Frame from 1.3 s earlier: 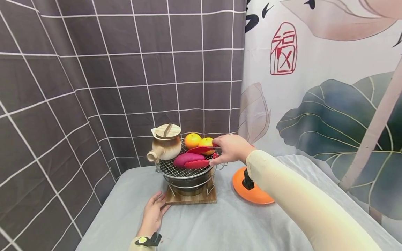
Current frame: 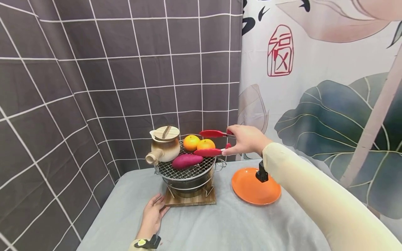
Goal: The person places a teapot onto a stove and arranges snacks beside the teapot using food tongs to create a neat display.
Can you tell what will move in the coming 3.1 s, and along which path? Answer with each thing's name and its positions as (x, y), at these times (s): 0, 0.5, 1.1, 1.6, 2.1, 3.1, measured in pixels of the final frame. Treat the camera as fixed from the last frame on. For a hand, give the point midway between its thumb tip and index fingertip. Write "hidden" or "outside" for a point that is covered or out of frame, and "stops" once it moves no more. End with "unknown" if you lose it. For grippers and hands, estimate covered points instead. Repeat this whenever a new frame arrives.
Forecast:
red food tongs: (223, 143) (238, 138) (263, 141) (279, 148) (293, 161) (298, 176)
right hand: (228, 143) (244, 142) (267, 146) (285, 153) (299, 167) (304, 183)

